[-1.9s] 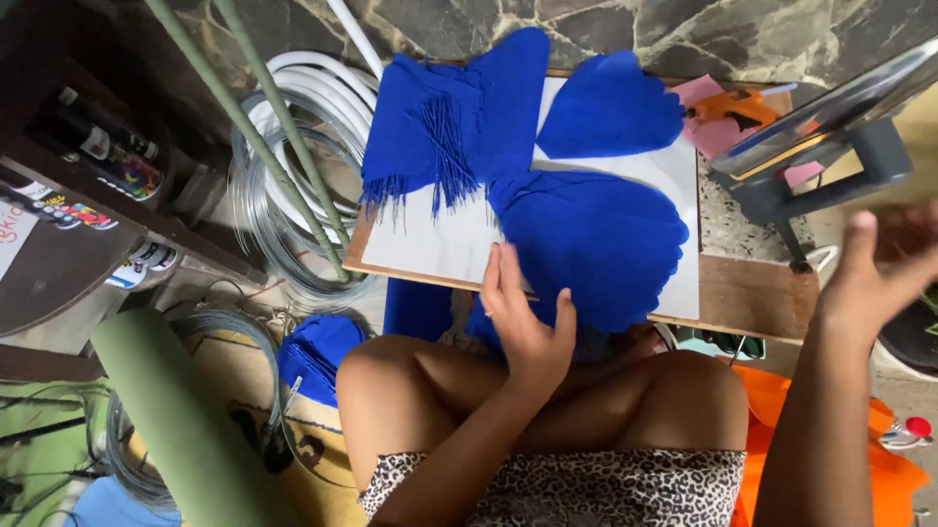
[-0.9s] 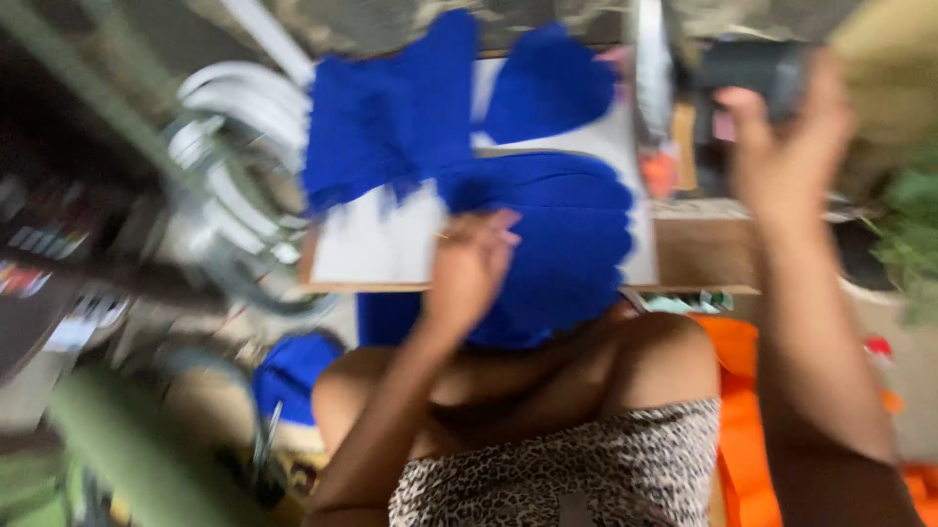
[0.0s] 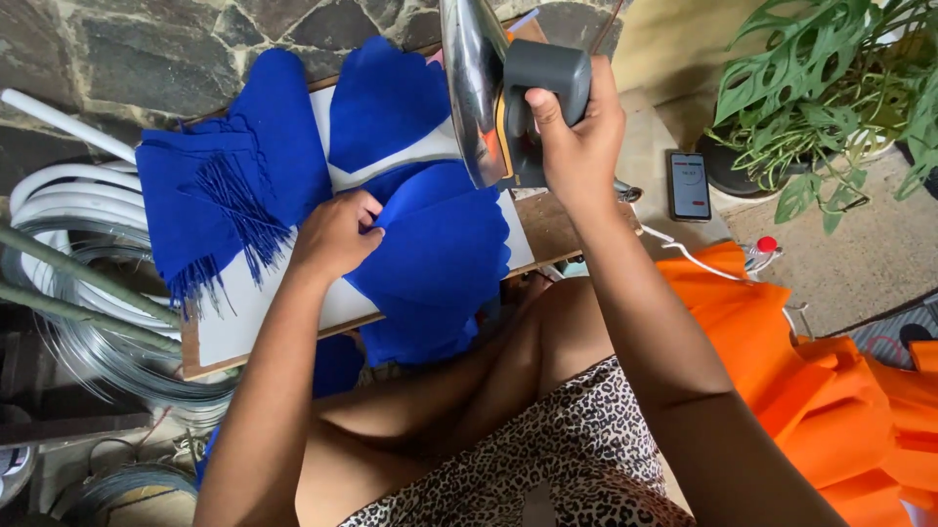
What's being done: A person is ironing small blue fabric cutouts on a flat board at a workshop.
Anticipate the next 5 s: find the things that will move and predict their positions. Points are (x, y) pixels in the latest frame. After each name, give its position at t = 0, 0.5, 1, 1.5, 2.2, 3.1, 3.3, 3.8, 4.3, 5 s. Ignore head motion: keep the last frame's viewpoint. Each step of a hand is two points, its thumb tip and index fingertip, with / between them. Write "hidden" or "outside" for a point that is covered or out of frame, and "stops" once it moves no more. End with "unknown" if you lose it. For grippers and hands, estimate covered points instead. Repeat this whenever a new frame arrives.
clothes iron with dark handle: (506, 100) (494, 97) (483, 97) (471, 105) (430, 206) (413, 214) (411, 214) (411, 201) (413, 190) (420, 179)
blue scalloped fabric petal: (432, 252) (434, 249) (433, 245) (436, 248) (394, 287) (323, 308) stops
left hand: (375, 234)/(377, 216) (378, 234)/(372, 222) (372, 240)/(365, 228) (373, 241)/(366, 231) (345, 257)/(318, 232) (366, 290)/(364, 277) (406, 311)/(398, 285) (405, 311)/(397, 287) (405, 312)/(397, 289) (413, 305)/(412, 285)
right hand: (529, 88)/(553, 75) (520, 91)/(549, 77) (513, 96)/(544, 75) (511, 107)/(540, 79) (412, 181)/(422, 148) (386, 213)/(412, 162) (382, 212)/(413, 158) (381, 196)/(419, 151) (382, 181)/(423, 139) (384, 163)/(424, 126)

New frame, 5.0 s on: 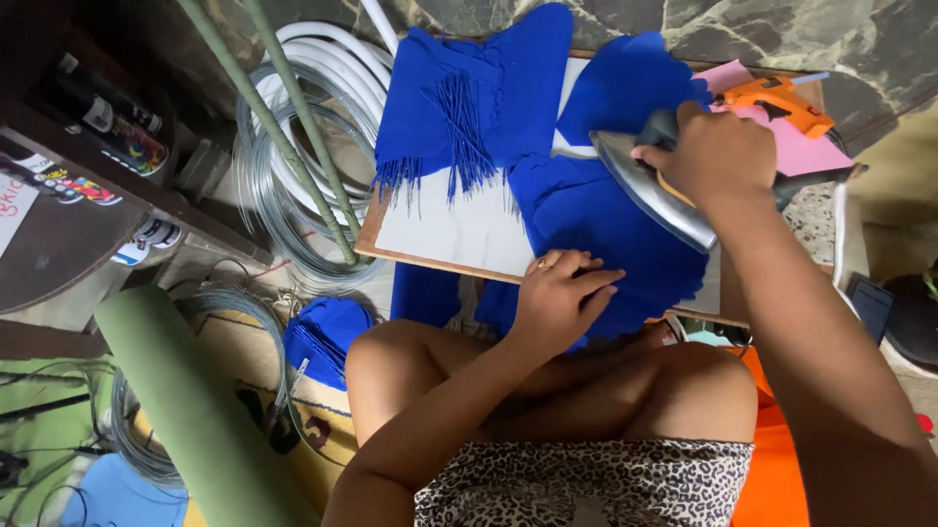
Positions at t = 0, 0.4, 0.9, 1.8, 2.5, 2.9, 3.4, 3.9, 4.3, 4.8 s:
clothes iron with dark handle: (664, 180) (716, 150) (659, 229) (651, 228) (646, 222) (641, 218) (633, 214) (642, 203) (684, 199) (652, 223)
blue scalloped fabric petal: (619, 249) (619, 249) (619, 249) (635, 271) (620, 271) stops
left hand: (608, 291)/(619, 273) (582, 300)/(597, 293) (581, 304)/(595, 298) (568, 201)/(567, 202) (618, 334)/(628, 284) (617, 330)/(631, 287) (615, 329)/(631, 287) (618, 331)/(631, 292) stops
right hand: (639, 149)/(699, 134) (699, 121)/(774, 89) (637, 222)/(675, 177) (631, 228)/(660, 174) (623, 217)/(666, 165) (614, 210)/(665, 162) (607, 203)/(662, 161) (617, 188)/(678, 161) (658, 175)/(723, 155) (629, 202)/(688, 172)

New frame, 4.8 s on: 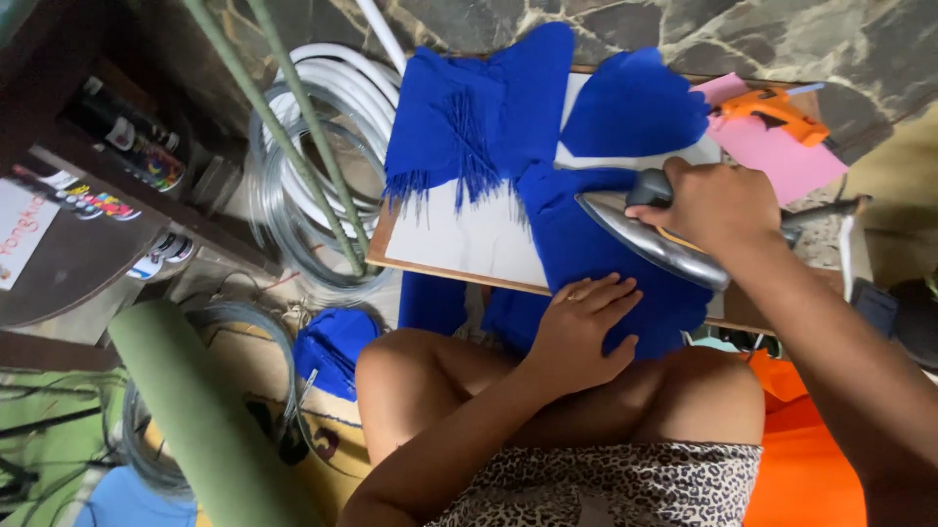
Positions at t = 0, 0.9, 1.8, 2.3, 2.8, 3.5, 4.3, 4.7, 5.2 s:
clothes iron with dark handle: (657, 230) (672, 250) (674, 259) (679, 262) (711, 275) (866, 165) (859, 168) (734, 188) (636, 252)
blue scalloped fabric petal: (623, 271) (623, 271) (623, 271) (620, 289) (624, 293) (644, 275) (653, 281) (654, 286) (621, 286)
left hand: (631, 337)/(639, 294) (566, 261)/(558, 235) (573, 265)/(552, 235) (563, 246)/(549, 226) (561, 244)/(551, 230) (551, 203)/(570, 200) (578, 225)/(584, 210) (560, 225)/(566, 210) (562, 303)/(568, 277)
right hand: (634, 210)/(690, 180) (648, 226)/(710, 214) (655, 229)/(714, 223) (658, 235)/(719, 226) (692, 244)/(751, 235) (920, 175)/(906, 181) (927, 167)/(892, 175) (739, 178)/(805, 147) (611, 234)/(660, 204)

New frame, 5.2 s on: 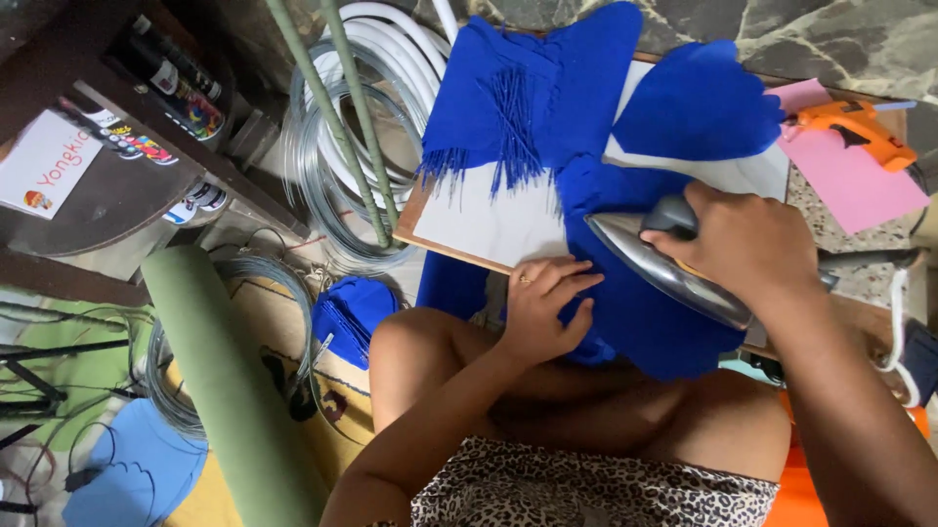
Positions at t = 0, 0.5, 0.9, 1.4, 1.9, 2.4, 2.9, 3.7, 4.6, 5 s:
clothes iron with dark handle: (674, 259) (670, 258) (671, 253) (673, 240) (675, 227) (681, 218) (689, 211) (926, 216) (795, 257) (657, 263)
blue scalloped fabric petal: (655, 293) (655, 293) (655, 293) (655, 293) (655, 293) (655, 293) (655, 293) (664, 306) (684, 321) (638, 338)
left hand: (588, 303)/(599, 277) (586, 298)/(601, 279) (587, 298)/(602, 281) (582, 291)/(606, 280) (581, 289)/(604, 278) (582, 294)/(597, 278) (583, 296)/(598, 280) (665, 407)/(692, 362) (581, 342)/(593, 344) (576, 344)/(585, 348)
right hand: (651, 237)/(708, 211) (646, 239)/(715, 215) (645, 233)/(720, 211) (654, 220)/(710, 200) (661, 210)/(717, 188) (657, 194)/(730, 179) (669, 180)/(740, 174) outside (788, 247)/(871, 221) (635, 255)/(690, 216)

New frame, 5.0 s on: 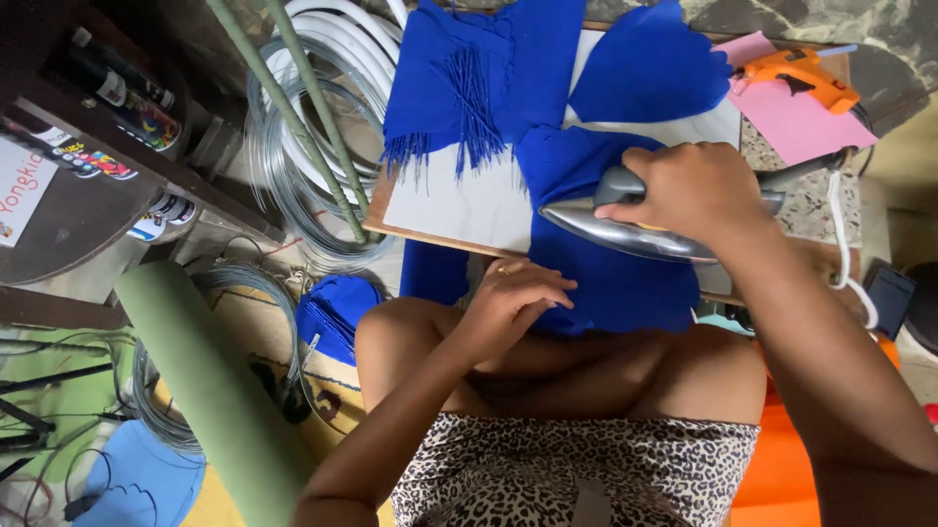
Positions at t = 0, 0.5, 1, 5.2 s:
clothes iron with dark handle: (627, 220) (626, 202) (627, 196) (900, 287)
left hand: (554, 305)/(563, 308) (555, 319)/(562, 320) (530, 350)/(544, 349) (629, 176)/(635, 165)
right hand: (605, 213)/(655, 170) (600, 184)/(664, 146) (601, 181)/(659, 143) (898, 266)/outside

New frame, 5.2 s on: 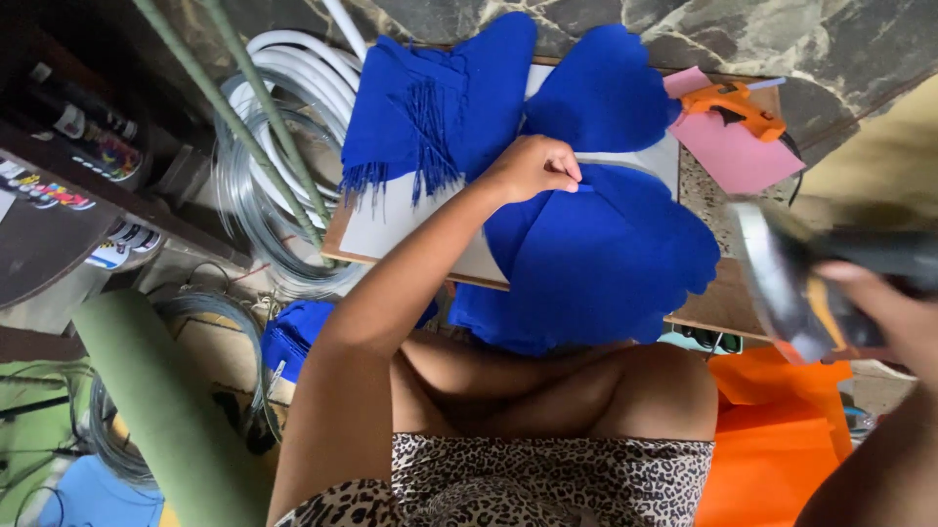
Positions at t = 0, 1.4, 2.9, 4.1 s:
clothes iron with dark handle: (813, 285) (615, 214) (604, 180) (603, 225)
blue scalloped fabric petal: (608, 261) (532, 251) stops
left hand: (573, 190)/(578, 180) (565, 322)/(575, 294) (570, 318)/(576, 308) (543, 330)/(553, 321)
right hand: (810, 266)/(847, 242) (587, 189)/(647, 172) (585, 146)/(640, 137) (576, 208)/(634, 179)

